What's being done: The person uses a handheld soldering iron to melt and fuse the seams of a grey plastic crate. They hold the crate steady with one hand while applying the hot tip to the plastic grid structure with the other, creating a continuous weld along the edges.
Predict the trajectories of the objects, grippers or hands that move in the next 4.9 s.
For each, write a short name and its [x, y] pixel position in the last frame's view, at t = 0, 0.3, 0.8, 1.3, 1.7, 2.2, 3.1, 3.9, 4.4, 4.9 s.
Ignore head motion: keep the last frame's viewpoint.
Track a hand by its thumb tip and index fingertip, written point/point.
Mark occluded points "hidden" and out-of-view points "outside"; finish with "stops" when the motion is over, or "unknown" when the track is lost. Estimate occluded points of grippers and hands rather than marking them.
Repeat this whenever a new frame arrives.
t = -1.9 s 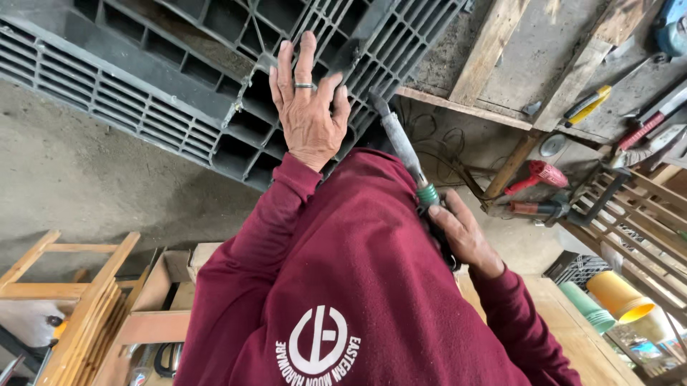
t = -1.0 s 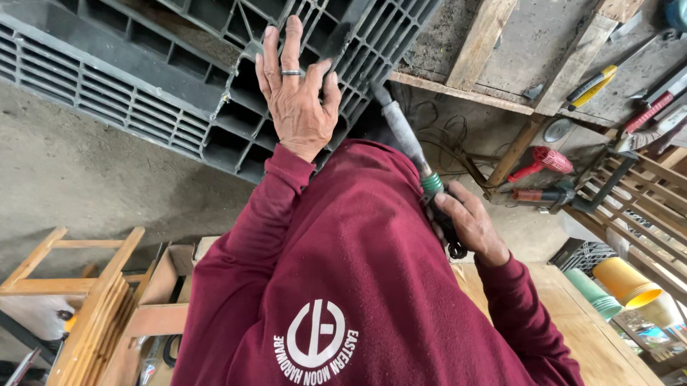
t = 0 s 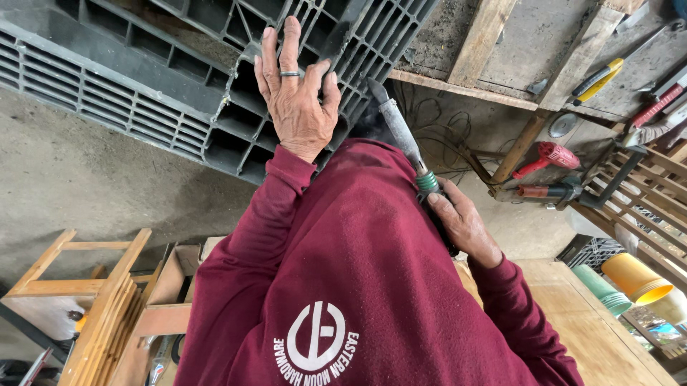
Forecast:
soldering iron with green handle: [422, 170] [426, 166] [432, 161] [498, 109] [509, 44] [518, 19] outside [526, 37] [527, 27] outside
left hand: [334, 74]/[326, 70] [333, 74]/[325, 69] [332, 73]/[326, 67] [330, 62]/[327, 55] [341, 61]/[339, 56] [344, 55]/[338, 51] [344, 55]/[339, 55] [343, 54]/[339, 55] [345, 54]/[341, 55] [346, 49]/[340, 51]
right hand: [433, 196]/[426, 181] [436, 191]/[428, 177] [442, 186]/[434, 173] [529, 148]/[531, 98] [555, 69]/[529, 19] [576, 33]/outside [595, 1]/outside [578, 47]/[535, 10] [581, 32]/outside outside

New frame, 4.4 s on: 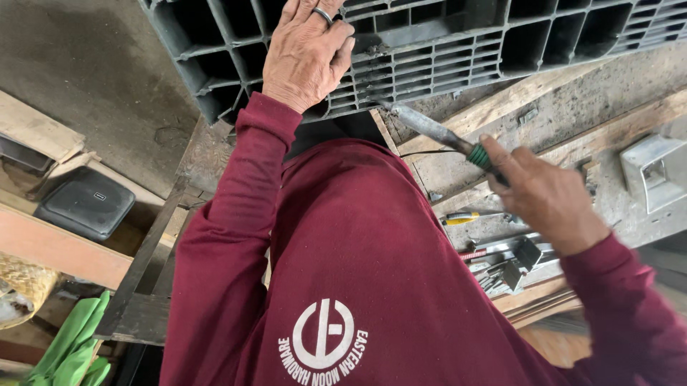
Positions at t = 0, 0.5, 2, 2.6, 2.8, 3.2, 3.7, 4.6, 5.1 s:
soldering iron with green handle: [469, 150] [480, 125] [462, 159] [472, 153] [468, 157] [472, 143] [476, 120] [477, 127] [422, 179]
left hand: [344, 41]/[340, 37] [347, 37]/[341, 33] [349, 32]/[344, 29] [348, 33]/[343, 32] [348, 34]/[343, 32] [348, 35]/[345, 32] [348, 31]/[344, 26] [356, 33]/[353, 29] [341, 15]/[332, 9]
right hand: [490, 181]/[486, 135] [512, 154]/[495, 113] [474, 191]/[481, 147] [495, 192]/[488, 144] [485, 193]/[486, 147] [485, 171]/[491, 130] [503, 168]/[497, 107] [489, 159]/[501, 119] [430, 210]/[440, 174]

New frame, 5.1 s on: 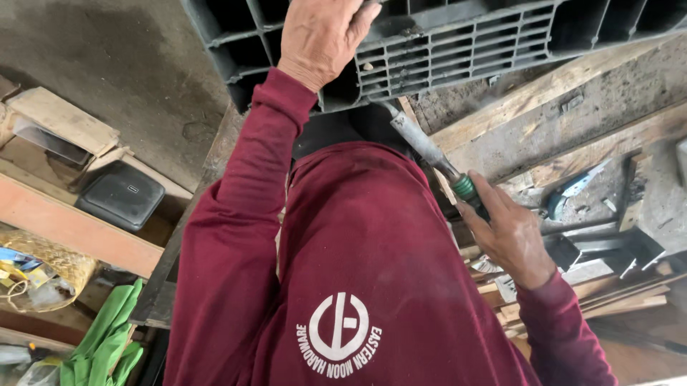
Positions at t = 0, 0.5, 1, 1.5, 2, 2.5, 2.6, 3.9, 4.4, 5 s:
soldering iron with green handle: [454, 176] [448, 174] [436, 180] [421, 182] [439, 179] [439, 158] [451, 142] [457, 107] [474, 58] [486, 42]
left hand: [376, 7]/[367, 1] [374, 8]/outside [368, 12]/outside [359, 10]/outside [354, 5]/outside [358, 3]/outside [365, 24]/[363, 15] outside outside outside
right hand: [461, 209]/[473, 171] [466, 211]/[465, 168] [445, 221]/[450, 179] [452, 222]/[432, 182] [461, 225]/[450, 182] [423, 195]/[441, 162] [431, 178]/[445, 148] [454, 142]/[422, 113] [471, 95]/[429, 62] [464, 67]/[436, 41]

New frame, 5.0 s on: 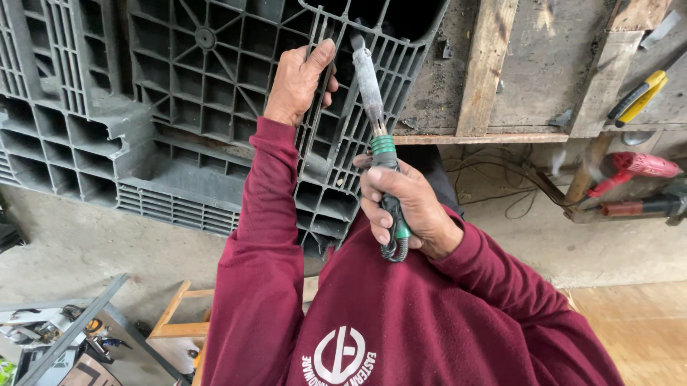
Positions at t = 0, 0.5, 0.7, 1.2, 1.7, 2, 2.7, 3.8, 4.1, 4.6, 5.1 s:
soldering iron with green handle: [380, 134] [380, 137] [379, 137] [381, 133] [383, 132] [383, 134] [387, 126] [384, 123] [382, 124] [387, 125] [396, 132]
left hand: [328, 40]/[331, 70] [344, 69]/[338, 68] [344, 73]/[332, 65] [340, 66]/[330, 57] [336, 67]/[328, 59] [336, 68]/[328, 61] [339, 68]/[329, 59] [341, 67]/[327, 58] [339, 67]/[327, 59] [340, 54]/[324, 48] [335, 41]/[321, 48]
right hand: [376, 169]/[359, 161] [369, 180]/[360, 169] [369, 181]/[359, 170] [373, 179]/[363, 167] [380, 178]/[367, 166] [378, 182]/[368, 167] [384, 174]/[371, 162] [380, 173]/[368, 160] [378, 174]/[366, 162] [385, 171]/[371, 162] [398, 174]/[384, 167]

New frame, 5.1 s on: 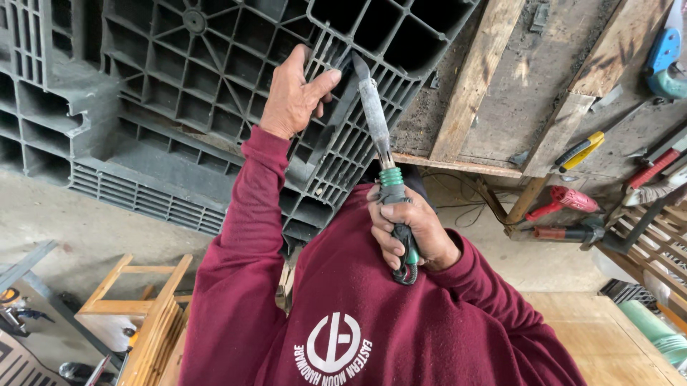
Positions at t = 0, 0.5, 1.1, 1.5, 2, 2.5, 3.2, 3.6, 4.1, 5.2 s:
soldering iron with green handle: [389, 166] [388, 164] [381, 163] [382, 162] [391, 162] [415, 162] [416, 144] [419, 138] [426, 134] [427, 130]
left hand: [339, 69]/[322, 70] [337, 70]/[326, 68] [344, 77]/[315, 30] [353, 68]/[315, 24] [350, 73]/outside [342, 73]/outside [344, 76]/outside [344, 76]/outside [344, 78]/outside [343, 80]/[295, 7]
right hand: [388, 206]/[373, 196] [387, 205]/[373, 193] [372, 195]/[357, 187] [376, 195]/[357, 187] [393, 197]/[377, 189] [414, 191]/[413, 169] [398, 158]/[413, 98] [414, 163]/[425, 114] [434, 169]/[441, 124] [449, 152]/[436, 124]

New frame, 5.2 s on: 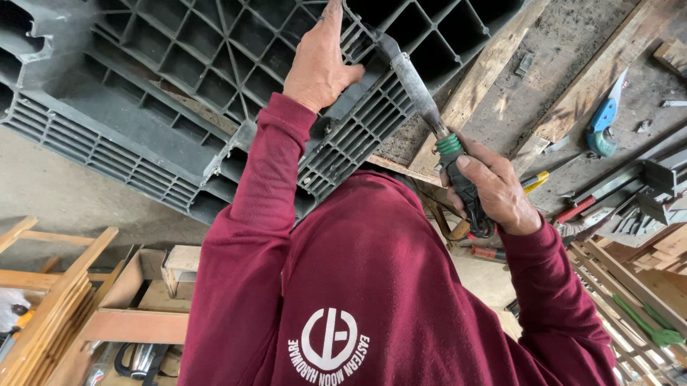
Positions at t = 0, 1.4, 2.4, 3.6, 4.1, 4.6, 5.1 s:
soldering iron with green handle: [443, 135] [419, 137] [444, 138] [446, 85] [449, 85] [451, 84] [462, 99]
left hand: [362, 73]/outside [356, 66]/outside [347, 80]/outside [345, 69]/outside stops
right hand: [465, 158]/[449, 131] [435, 157]/[420, 136] [456, 174]/[452, 140] [493, 116]/[454, 84] [507, 118]/[456, 89] [502, 116]/[457, 88] [491, 138]/[478, 102]

